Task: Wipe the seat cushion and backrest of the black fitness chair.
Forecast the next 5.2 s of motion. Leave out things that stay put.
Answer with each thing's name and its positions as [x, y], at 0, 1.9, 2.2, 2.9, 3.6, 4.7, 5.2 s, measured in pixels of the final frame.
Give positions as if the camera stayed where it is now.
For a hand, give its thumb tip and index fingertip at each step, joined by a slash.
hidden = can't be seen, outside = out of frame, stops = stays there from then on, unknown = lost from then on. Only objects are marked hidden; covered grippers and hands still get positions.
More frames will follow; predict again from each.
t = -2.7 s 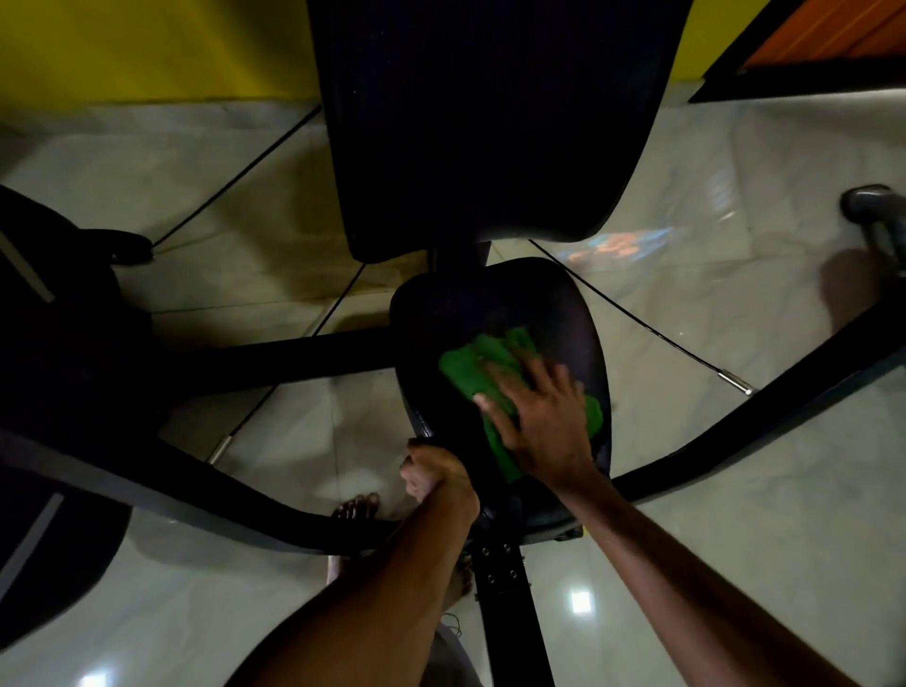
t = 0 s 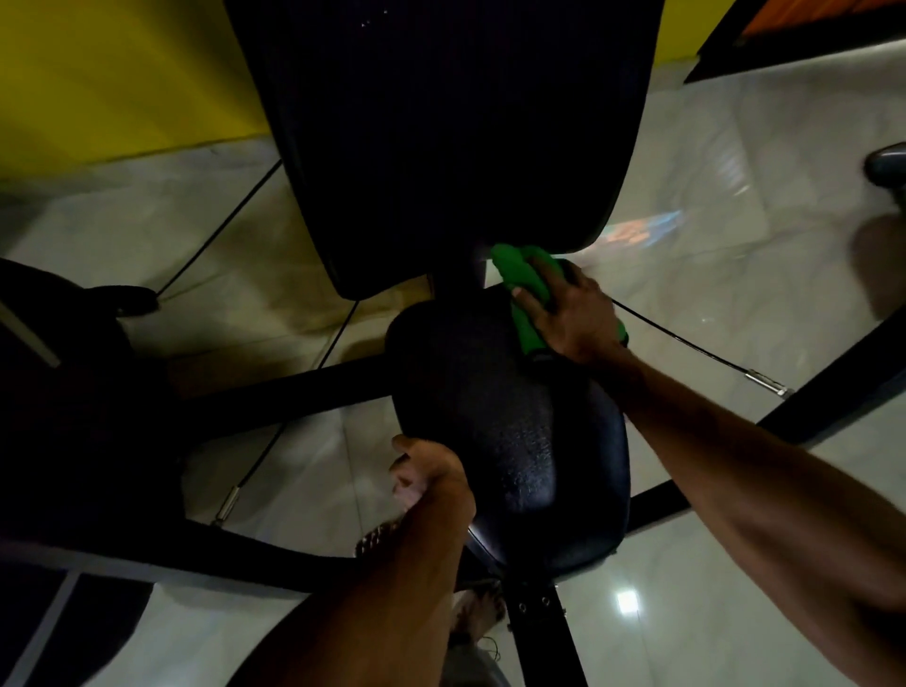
green cleaning cloth: [545, 297] [561, 445] [614, 482] [477, 488] [432, 315] [523, 583] [447, 586]
right hand: [512, 294]/[530, 260] [544, 465]/[571, 408] [585, 496]/[623, 456] [459, 550]/[443, 485] [387, 317]/[416, 287] [488, 548]/[541, 586] [492, 622]/[430, 557]

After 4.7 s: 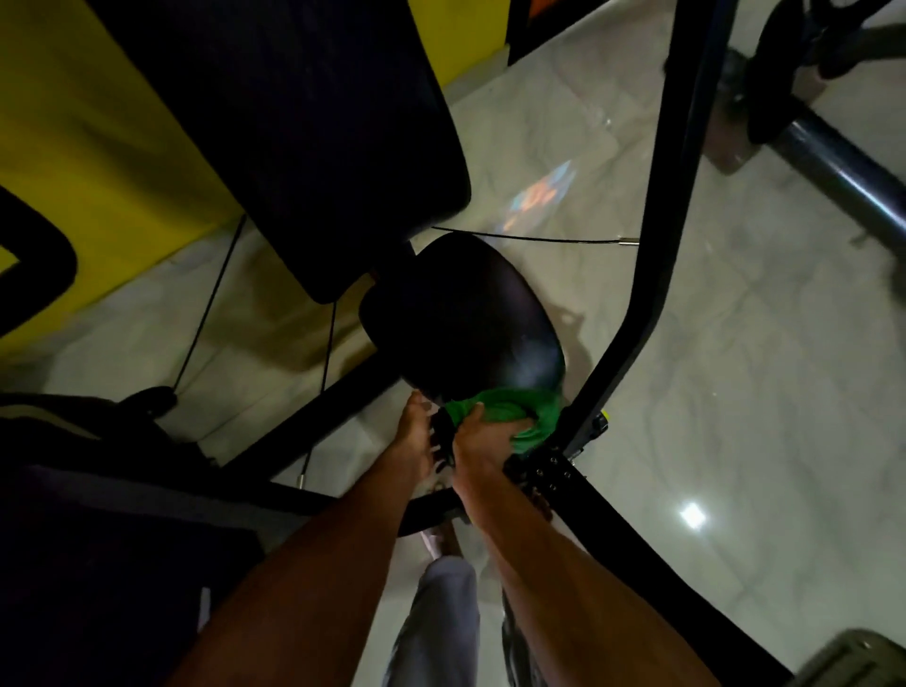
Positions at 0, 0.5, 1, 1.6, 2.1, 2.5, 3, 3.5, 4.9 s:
green cleaning cloth: [510, 418] [431, 376] [389, 306] [388, 243] [362, 225] [356, 234] [334, 244] [320, 196] [275, 170]
left hand: [424, 391]/[455, 408] [418, 337]/[433, 356] [361, 273]/[343, 227] [279, 216]/[285, 214] [230, 190]/[242, 190] [229, 195]/[239, 191] [227, 197]/[240, 193] [233, 193]/[242, 189] [253, 203]/[238, 187]
right hand: [476, 403]/[525, 419] [451, 366]/[416, 365] [444, 302]/[471, 273] [379, 232]/[384, 241] [332, 219]/[382, 211] [323, 230]/[377, 223] [292, 250]/[330, 224] [294, 218]/[306, 177] [294, 202]/[247, 163]

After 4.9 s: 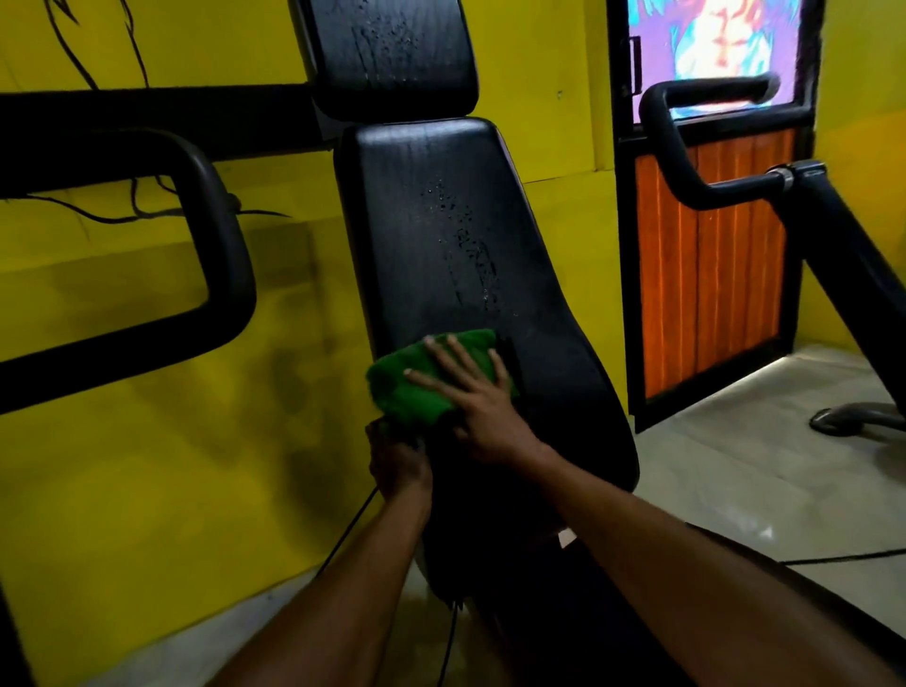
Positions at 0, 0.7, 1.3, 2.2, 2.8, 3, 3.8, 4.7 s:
green cleaning cloth: [436, 380] [532, 327] [426, 364] [438, 282] [495, 315] [448, 344] [411, 267] [386, 199]
left hand: [401, 429]/[392, 420] [381, 427]/[380, 425] [396, 409]/[405, 416] [378, 361]/[368, 369] [366, 357]/[372, 374] [386, 356]/[383, 367] [376, 313]/[363, 322] [359, 246]/[346, 253]
right hand: [443, 420]/[414, 366] [503, 356]/[523, 297] [422, 409]/[397, 355] [418, 320]/[405, 263] [479, 354]/[481, 294] [453, 391]/[417, 326] [398, 308]/[378, 248] [397, 241]/[359, 175]

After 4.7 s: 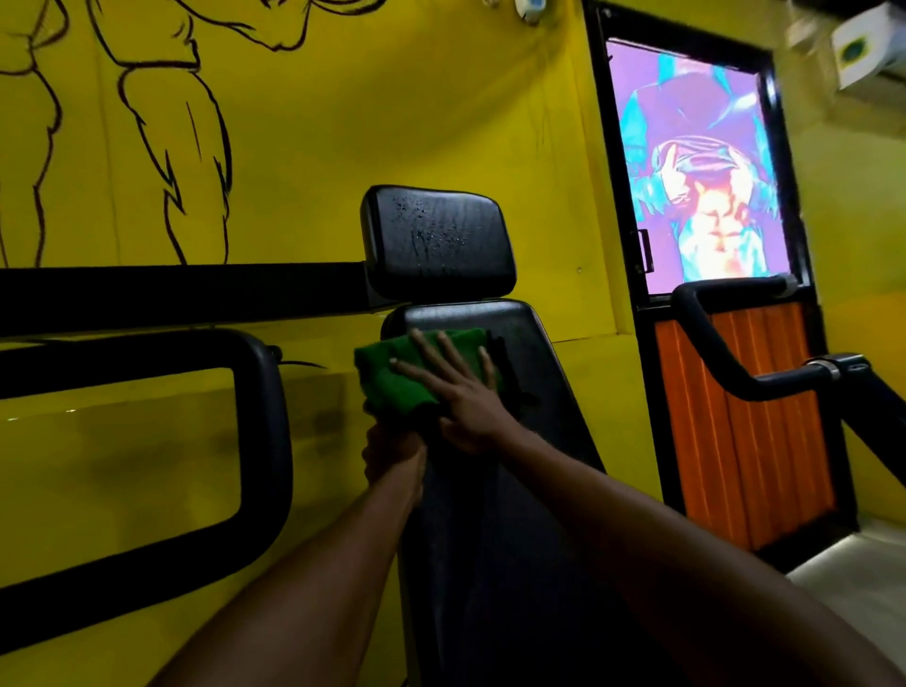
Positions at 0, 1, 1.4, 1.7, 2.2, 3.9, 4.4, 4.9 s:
green cleaning cloth: [428, 374] [495, 308] [543, 343] [582, 420] [662, 567] [457, 562] [444, 435] [419, 322]
left hand: [395, 416]/[379, 419] [378, 414]/[377, 436] [379, 413]/[377, 433] [390, 442]/[382, 454] [405, 592]/[405, 605] [376, 583]/[431, 612] unknown
right hand: [435, 414]/[405, 352] [473, 327]/[488, 293] [523, 355]/[558, 365] [565, 428]/[589, 444] [643, 576]/[681, 600] [379, 610]/[436, 508] [369, 482]/[418, 393] [367, 350]/[388, 297]

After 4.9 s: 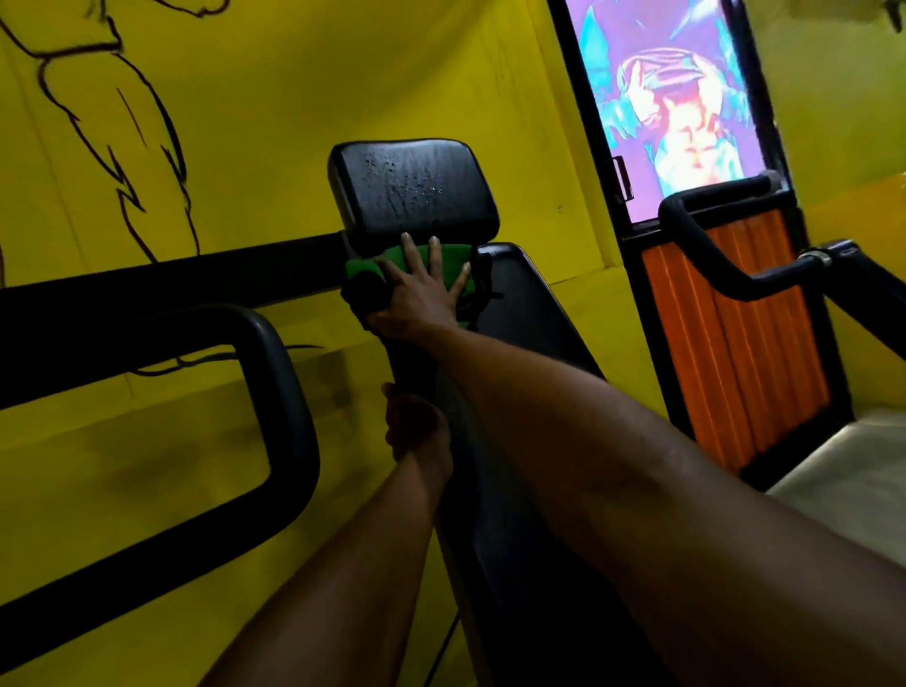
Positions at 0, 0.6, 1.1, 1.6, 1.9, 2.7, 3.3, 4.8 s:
green cleaning cloth: [411, 279] [549, 310] [515, 416] [464, 403] [450, 337] [509, 491] [587, 505] [450, 112]
right hand: [362, 315]/[374, 259] [517, 329]/[547, 303] [516, 466]/[490, 409] [443, 452]/[432, 385] [398, 371]/[414, 305] [486, 554]/[481, 477] [534, 543]/[558, 487] [393, 117]/[463, 131]

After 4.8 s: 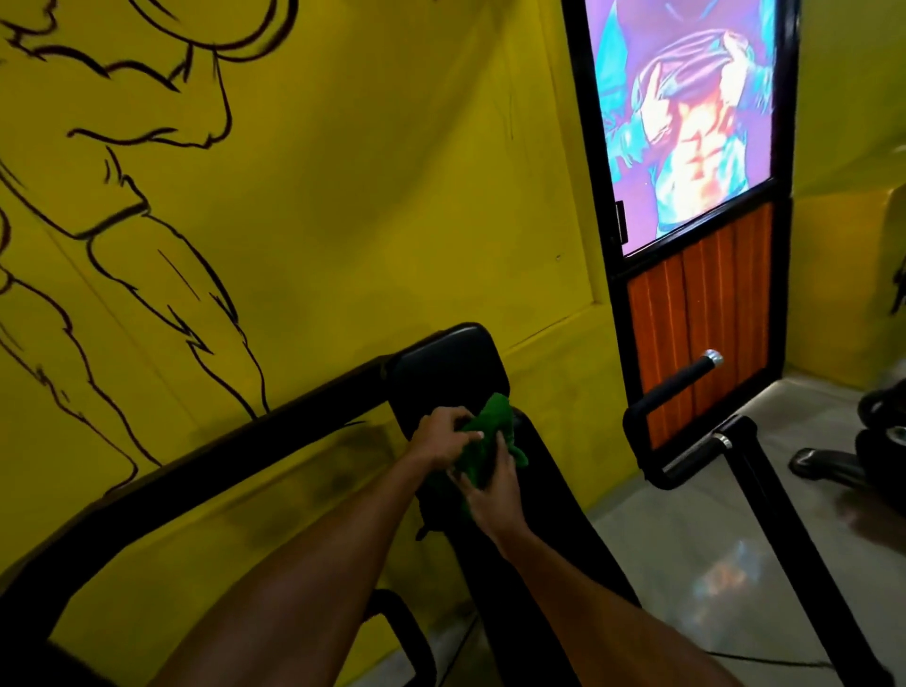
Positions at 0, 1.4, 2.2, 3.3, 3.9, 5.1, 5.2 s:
green cleaning cloth: [486, 442] [474, 361] [482, 343] [412, 340] [505, 375] [384, 358] [380, 359]
left hand: [481, 432]/[474, 423] [392, 355]/[405, 368] [383, 356]/[387, 368] [385, 359]/[401, 361] [385, 357]/[397, 363] [368, 376]/[391, 371] [367, 379]/[391, 375]
right hand: [451, 469]/[492, 432] [458, 371]/[478, 367] [469, 359]/[485, 349] [407, 351]/[423, 333] [488, 382]/[517, 382] [372, 388]/[382, 354] [371, 372]/[383, 352]

